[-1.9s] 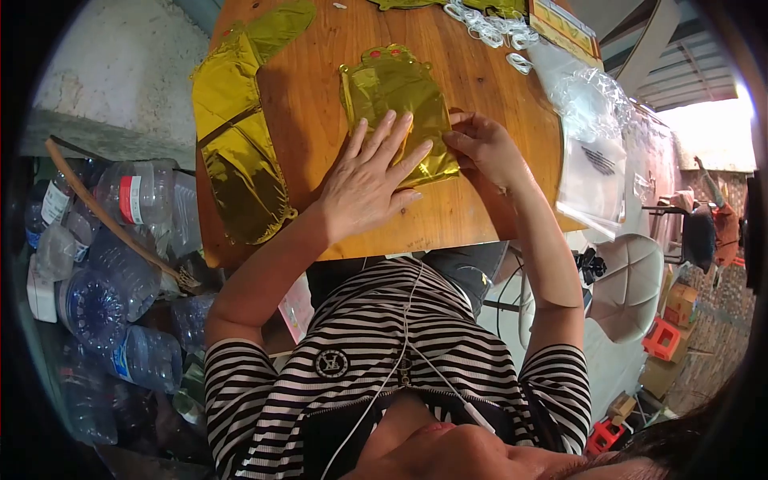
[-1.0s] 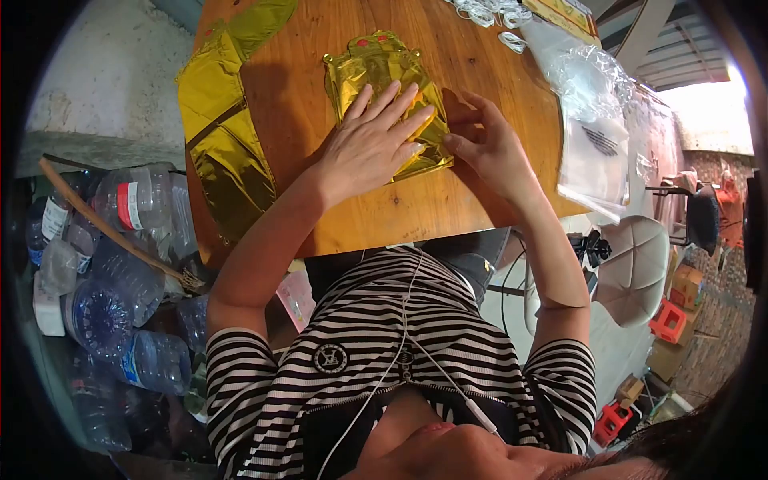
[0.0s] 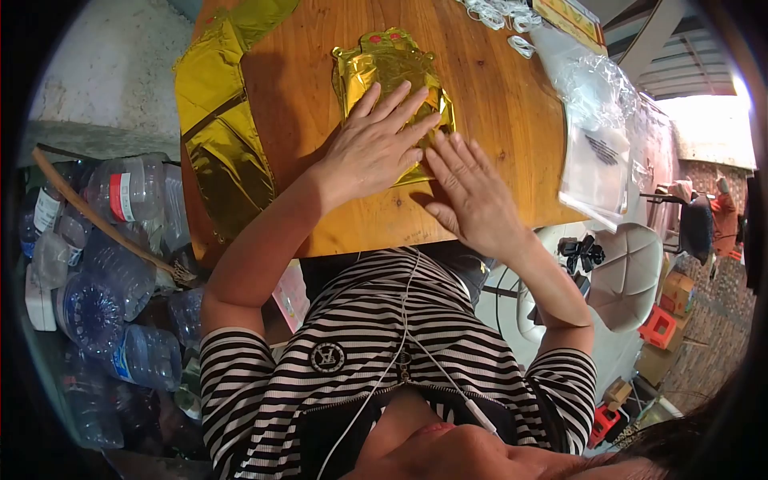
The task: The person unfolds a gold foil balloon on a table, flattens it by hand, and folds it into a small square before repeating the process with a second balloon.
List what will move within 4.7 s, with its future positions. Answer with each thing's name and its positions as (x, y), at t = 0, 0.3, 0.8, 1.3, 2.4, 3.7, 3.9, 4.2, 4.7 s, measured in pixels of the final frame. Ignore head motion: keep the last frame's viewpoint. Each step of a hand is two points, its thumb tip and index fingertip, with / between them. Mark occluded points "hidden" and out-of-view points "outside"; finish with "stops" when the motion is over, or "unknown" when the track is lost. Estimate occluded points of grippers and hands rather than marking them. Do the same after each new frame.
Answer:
right hand: (428, 206)/(430, 149) (441, 189)/(438, 149) (442, 116)/(439, 107) (435, 122)/(431, 99) (434, 120)/(451, 82) (434, 110)/(443, 76) (435, 114)/(443, 77) (450, 133)/(455, 89) (440, 202)/(439, 153)

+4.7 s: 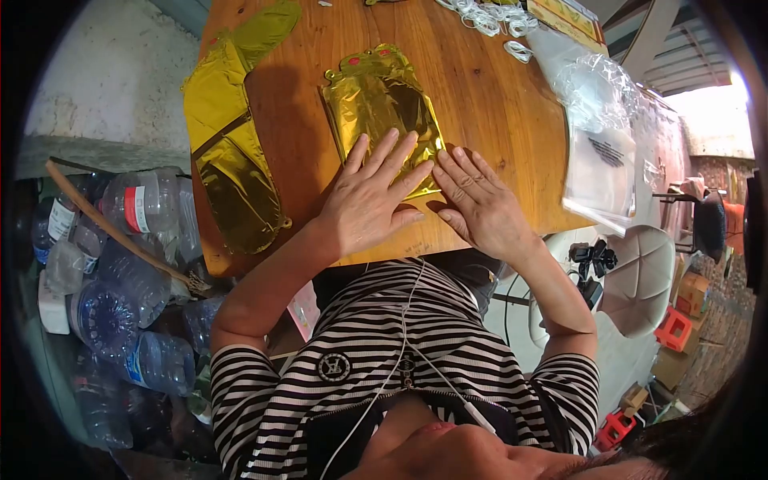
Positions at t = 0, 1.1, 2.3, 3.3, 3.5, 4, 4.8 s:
folded gold foil balloon: (385, 122) (384, 134) (380, 123) (385, 125) (387, 121) (386, 117) (414, 223)
left hand: (416, 215)/(429, 159) (423, 74)/(426, 62) unknown
right hand: (440, 214)/(437, 165) (440, 212)/(436, 170) (432, 175)/(426, 128) (404, 122)/(414, 117) (408, 109)/(415, 108) (426, 111)/(430, 115) (476, 245)/(462, 230)

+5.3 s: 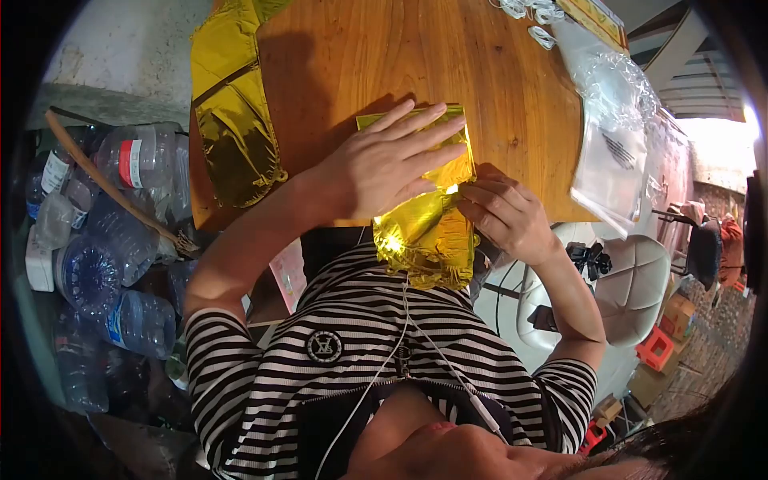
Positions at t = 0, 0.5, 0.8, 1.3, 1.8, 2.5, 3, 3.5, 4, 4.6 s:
folded gold foil balloon: (420, 196) (428, 189) (434, 190) (428, 190) (423, 195) (424, 197) (424, 194) (421, 194) (422, 194) (419, 168)
left hand: (431, 190)/(461, 146) (436, 185)/(465, 148) (437, 188)/(467, 149) (435, 189)/(465, 152) (433, 188)/(462, 153) (437, 189)/(462, 153) (377, 163)/(415, 123) (373, 236)/(393, 219) (378, 232)/(389, 219) (376, 223)/(373, 216)
right hand: (479, 219)/(465, 201) (492, 220)/(486, 196) (489, 206)/(484, 178) (489, 225)/(483, 203) (478, 231)/(458, 191) (471, 225)/(443, 205) (471, 223)/(439, 202) (473, 223)/(441, 203) (473, 223)/(459, 207) (470, 211)/(470, 196)

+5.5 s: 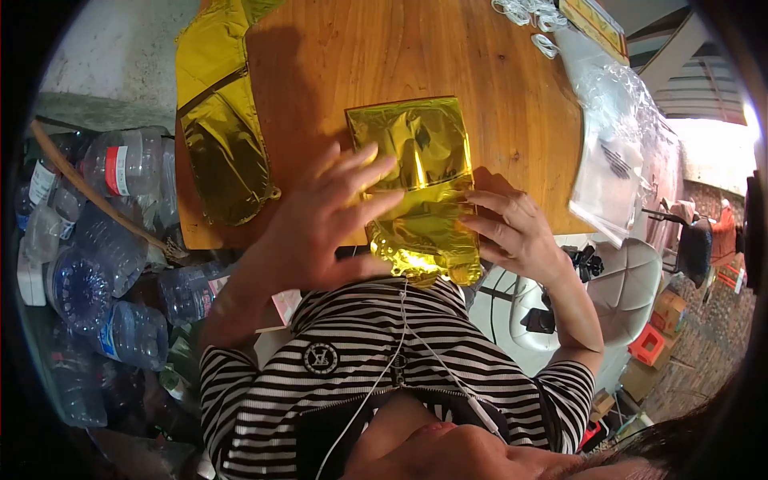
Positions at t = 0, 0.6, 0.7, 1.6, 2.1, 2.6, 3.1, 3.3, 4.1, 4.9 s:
left hand: (386, 267)/(398, 194) (436, 191)/(465, 155) (435, 192)/(465, 157) (437, 192)/(471, 146) (436, 191)/(468, 144) (433, 191)/(469, 143) (435, 191)/(467, 144) (437, 194)/(466, 146) (440, 193)/(466, 139) (437, 192)/(462, 133)
right hand: (484, 243)/(467, 216) (476, 253)/(469, 215) (483, 255)/(476, 214) (477, 216)/(474, 173) (478, 211)/(472, 168) (479, 210)/(473, 174) (483, 222)/(475, 187) (495, 194)/(485, 172) (476, 196)/(478, 173) (481, 224)/(472, 190)

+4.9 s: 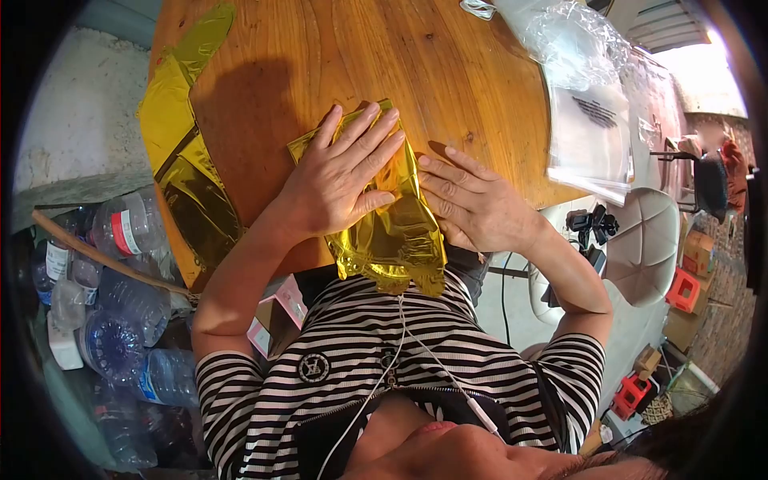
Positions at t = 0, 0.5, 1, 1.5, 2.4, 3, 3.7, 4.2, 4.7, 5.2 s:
left hand: (387, 198)/(395, 132) (391, 202)/(398, 136) (391, 201)/(400, 141) (389, 199)/(405, 145) (378, 173)/(392, 120) (343, 280)/(348, 230) (333, 271)/(321, 184) (367, 194)/(387, 136) (363, 190)/(387, 149) unknown
right hand: (443, 219)/(423, 187) (447, 206)/(428, 188) (447, 213)/(414, 189) (444, 244)/(419, 204) (436, 240)/(389, 224) (435, 238)/(390, 229) (433, 230)/(402, 188) (431, 225)/(397, 195) (439, 226)/(408, 207) (435, 255)/(404, 203)

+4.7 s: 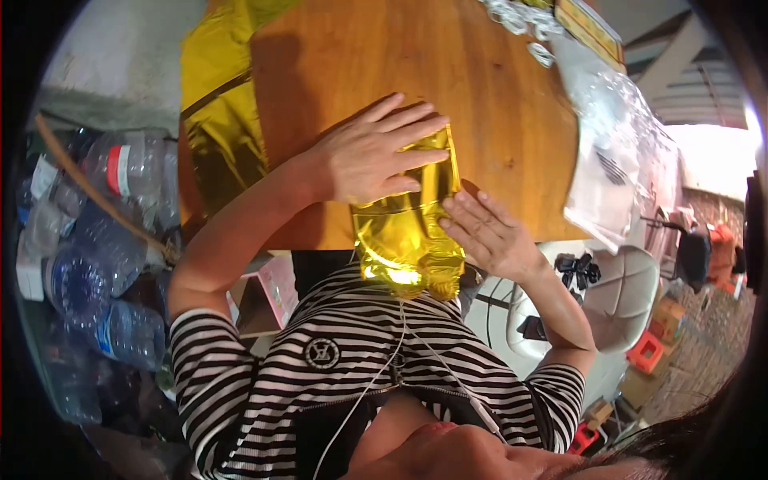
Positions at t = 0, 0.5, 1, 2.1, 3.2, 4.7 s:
folded gold foil balloon: (406, 204) (408, 204) (405, 210) (403, 208) (402, 185) (393, 172)
right hand: (467, 235)/(447, 211) (460, 261)/(445, 206) (465, 243)/(435, 221) (462, 244)/(439, 221) (461, 235)/(460, 226) (449, 209)/(463, 206)

